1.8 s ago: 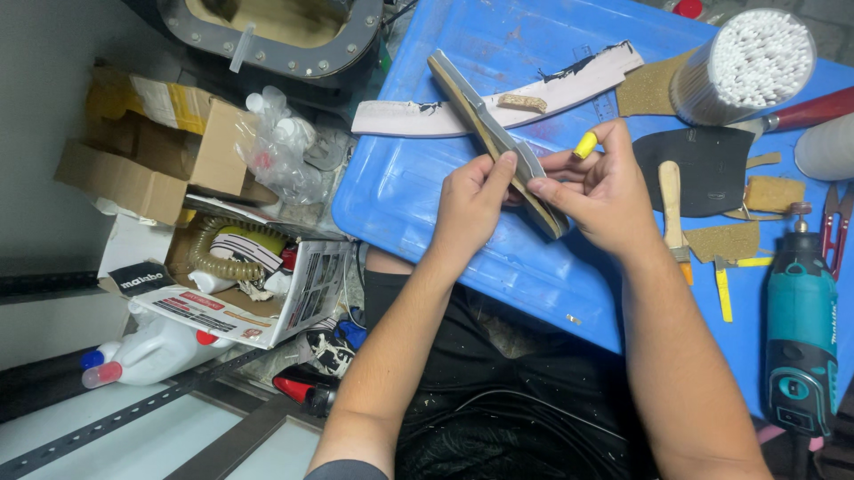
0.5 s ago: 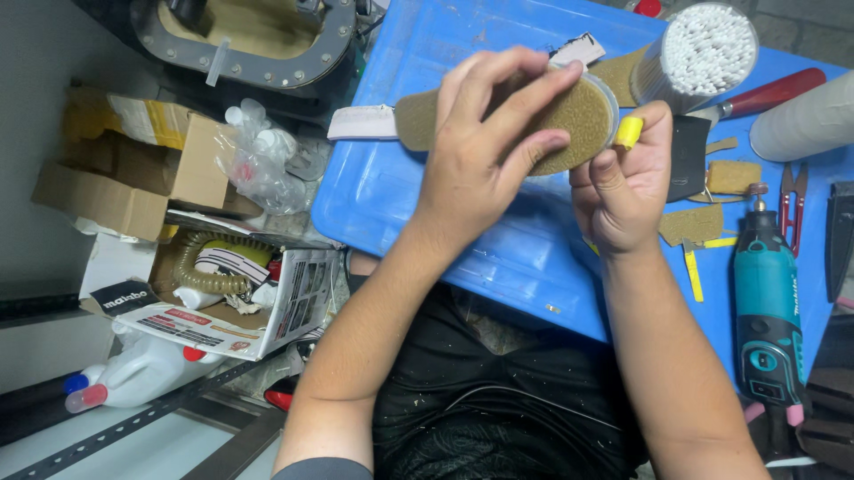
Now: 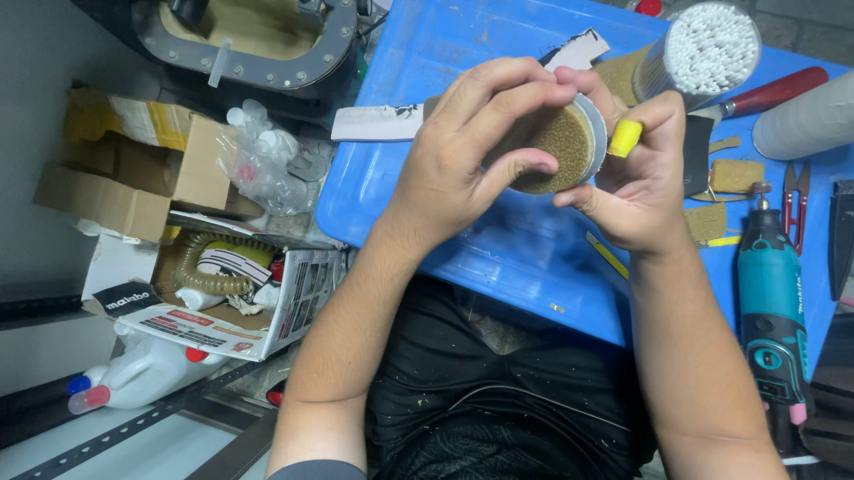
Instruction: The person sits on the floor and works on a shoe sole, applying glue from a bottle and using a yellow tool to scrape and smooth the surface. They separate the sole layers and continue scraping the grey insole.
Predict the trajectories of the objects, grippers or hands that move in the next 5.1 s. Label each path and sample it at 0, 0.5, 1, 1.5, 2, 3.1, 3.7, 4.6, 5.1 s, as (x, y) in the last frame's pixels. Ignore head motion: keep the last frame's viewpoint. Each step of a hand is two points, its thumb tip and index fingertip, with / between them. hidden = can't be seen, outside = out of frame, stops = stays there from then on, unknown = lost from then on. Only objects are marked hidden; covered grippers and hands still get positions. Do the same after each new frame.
tan and grey layered shoe sole: (544, 140) (546, 142) (538, 141) (531, 164) (524, 157) (514, 158) (518, 162) (525, 161) (513, 176)
left hand: (558, 165)/(554, 97) (540, 167)/(521, 131) (526, 159)/(514, 146) (545, 220)/(539, 174) (531, 208)/(519, 194) (568, 223)/(516, 236) (568, 228)/(533, 236) (561, 226)/(559, 227) (574, 267)/(539, 274)
right hand: (557, 202)/(626, 131) (551, 221)/(623, 153) (554, 225)/(632, 157) (534, 229)/(590, 167) (535, 238)/(622, 186) (543, 232)/(611, 200) (649, 216)/(661, 200) (583, 231)/(623, 213) (595, 221)/(650, 191)

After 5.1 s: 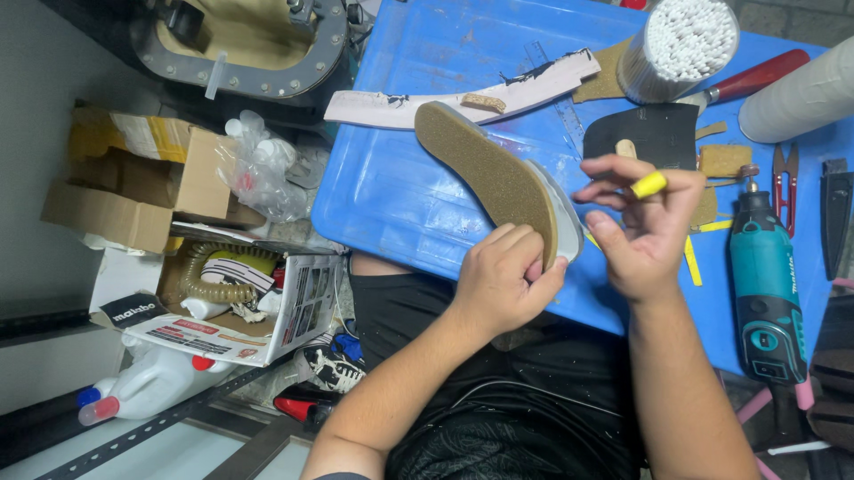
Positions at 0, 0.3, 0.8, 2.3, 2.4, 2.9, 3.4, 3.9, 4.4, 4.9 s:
tan and grey layered shoe sole: (500, 176) (492, 191) (489, 191) (498, 182) (497, 178) (496, 185) (476, 165) (474, 165) (458, 194) (483, 216)
left hand: (565, 263)/(530, 273) (564, 277)/(533, 274) (514, 221)/(506, 219) (533, 220)/(492, 188) (530, 215)/(490, 192) (563, 235)/(519, 250) (544, 234)/(526, 234) (517, 231)/(521, 236) (514, 254)/(517, 263) (486, 292)/(485, 304)
right hand: (584, 217)/(636, 185) (557, 222)/(590, 185) (551, 227)/(584, 201) (560, 214)/(564, 213) (567, 208)/(556, 198) (549, 225)/(598, 183) (542, 218)/(583, 175) (526, 211)/(566, 177) (537, 195)/(572, 166) (574, 173)/(613, 149)

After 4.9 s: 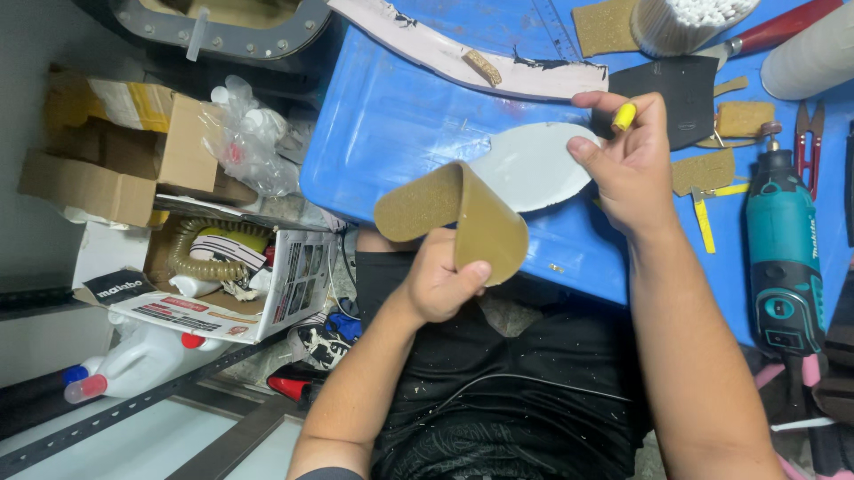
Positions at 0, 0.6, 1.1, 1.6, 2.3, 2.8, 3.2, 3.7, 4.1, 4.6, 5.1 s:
tan and grey layered shoe sole: (478, 189) (457, 186) (451, 179) (455, 175) (455, 174) (459, 175) (464, 177) (466, 178) (464, 177) (453, 163) (462, 176)
left hand: (479, 269)/(480, 282) (397, 200)/(443, 177) (389, 185)/(435, 162) (391, 176)/(436, 164) (391, 173)/(436, 162) (397, 176)/(442, 168) (399, 177)/(441, 178) (401, 178)/(445, 175) (400, 179)/(444, 182) (483, 203)/(472, 198) (489, 214)/(471, 117)
right hand: (576, 142)/(618, 115) (543, 185)/(550, 175) (535, 198)/(533, 181) (525, 197)/(515, 157) (526, 196)/(542, 184) (505, 229)/(522, 151) (600, 196)/(596, 166) (657, 166)/(617, 169) (547, 212)/(565, 178) (483, 186)/(507, 114) (490, 147)/(540, 107)

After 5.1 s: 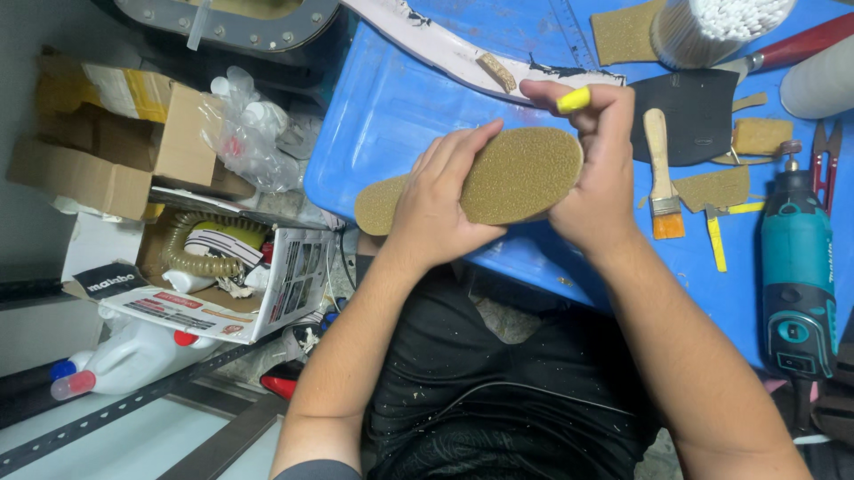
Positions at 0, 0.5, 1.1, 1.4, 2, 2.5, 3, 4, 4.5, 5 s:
tan and grey layered shoe sole: (480, 181) (459, 172) (431, 185) (429, 184) (488, 174) (409, 189) (415, 181) (405, 184) (402, 178) (391, 173)
left hand: (505, 220)/(494, 122) (459, 192)/(488, 122) (347, 181)/(369, 108) (353, 175)/(361, 103) (473, 178)/(464, 133) (279, 179)/(338, 148) (374, 162)/(401, 125) (300, 159)/(346, 149) (319, 157)/(362, 142) (367, 181)/(412, 151)
right hand: (510, 153)/(564, 115) (518, 149)/(532, 114) (515, 145)/(532, 114) (520, 145)/(537, 114) (507, 133)/(542, 110) (515, 133)/(537, 108) (518, 133)/(538, 110) (509, 140)/(524, 113) (482, 149)/(509, 120) (436, 123)/(470, 108)

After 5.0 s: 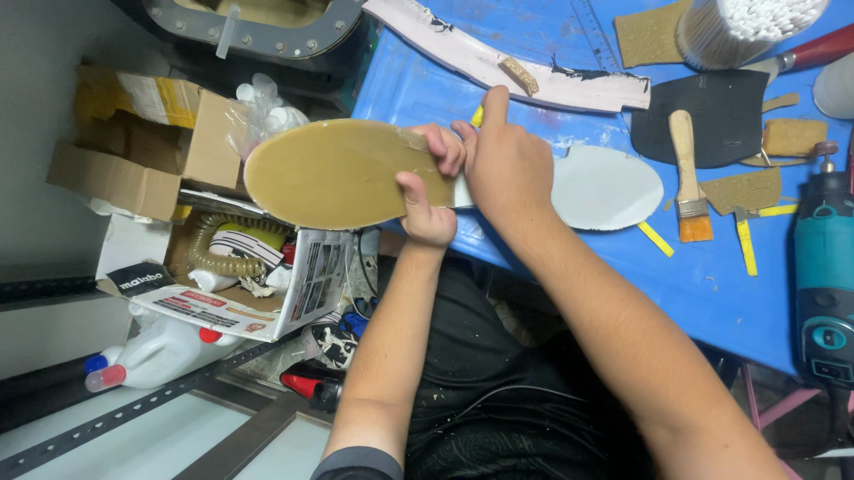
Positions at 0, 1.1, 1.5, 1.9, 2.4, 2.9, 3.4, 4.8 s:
tan and grey layered shoe sole: (416, 173) (420, 173) (450, 168) (453, 167) (454, 162) (462, 153) (462, 151) (542, 193)
left hand: (396, 179)/(438, 151) (374, 150)/(419, 141) (386, 151)/(433, 123) (377, 157)/(449, 132) (424, 144)/(455, 106) (477, 131)/(481, 100) (475, 135)/(487, 107) (543, 214)/(532, 101)
right hand: (460, 125)/(493, 111) (461, 137)/(491, 122) (632, 162)/(703, 138) (715, 140)/(721, 133) (626, 175)/(713, 119) (579, 204)/(586, 182) (564, 220)/(577, 201) (539, 167)/(583, 122)

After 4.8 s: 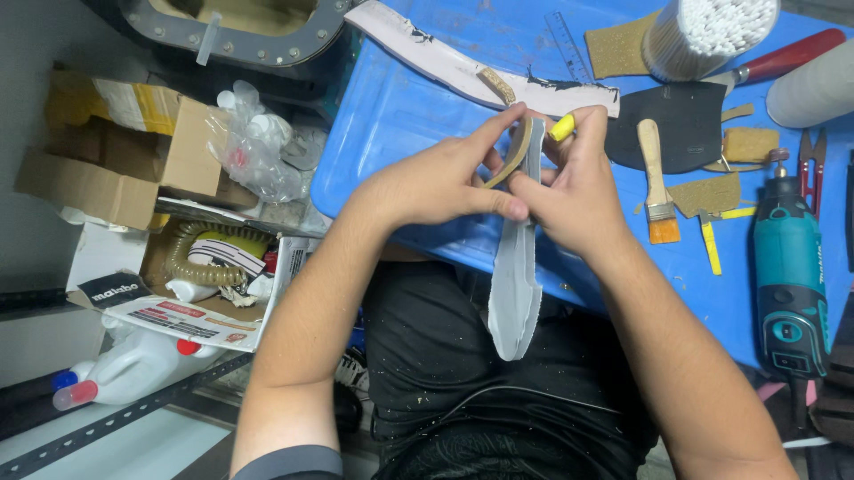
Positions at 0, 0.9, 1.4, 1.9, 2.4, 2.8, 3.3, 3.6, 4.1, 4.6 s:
tan and grey layered shoe sole: (520, 193) (525, 196) (528, 170) (509, 183) (515, 210) (517, 218) (510, 191) (523, 172) (514, 164) (511, 179)
left hand: (521, 214)/(510, 103) (491, 183)/(520, 149) (557, 174)/(508, 149) (524, 163)/(497, 173) (520, 189)/(509, 215) (510, 192)/(507, 225) (514, 182)/(509, 177) (515, 210)/(505, 178) (495, 134)/(514, 126) (469, 121)/(518, 126)
right hand: (517, 168)/(559, 123) (538, 199)/(560, 141) (550, 147)/(594, 122) (536, 150)/(567, 128) (534, 162)/(565, 119) (536, 168)/(559, 124) (524, 167)/(574, 128) (546, 192)/(571, 136) (527, 204)/(536, 120) (517, 209)/(528, 115)

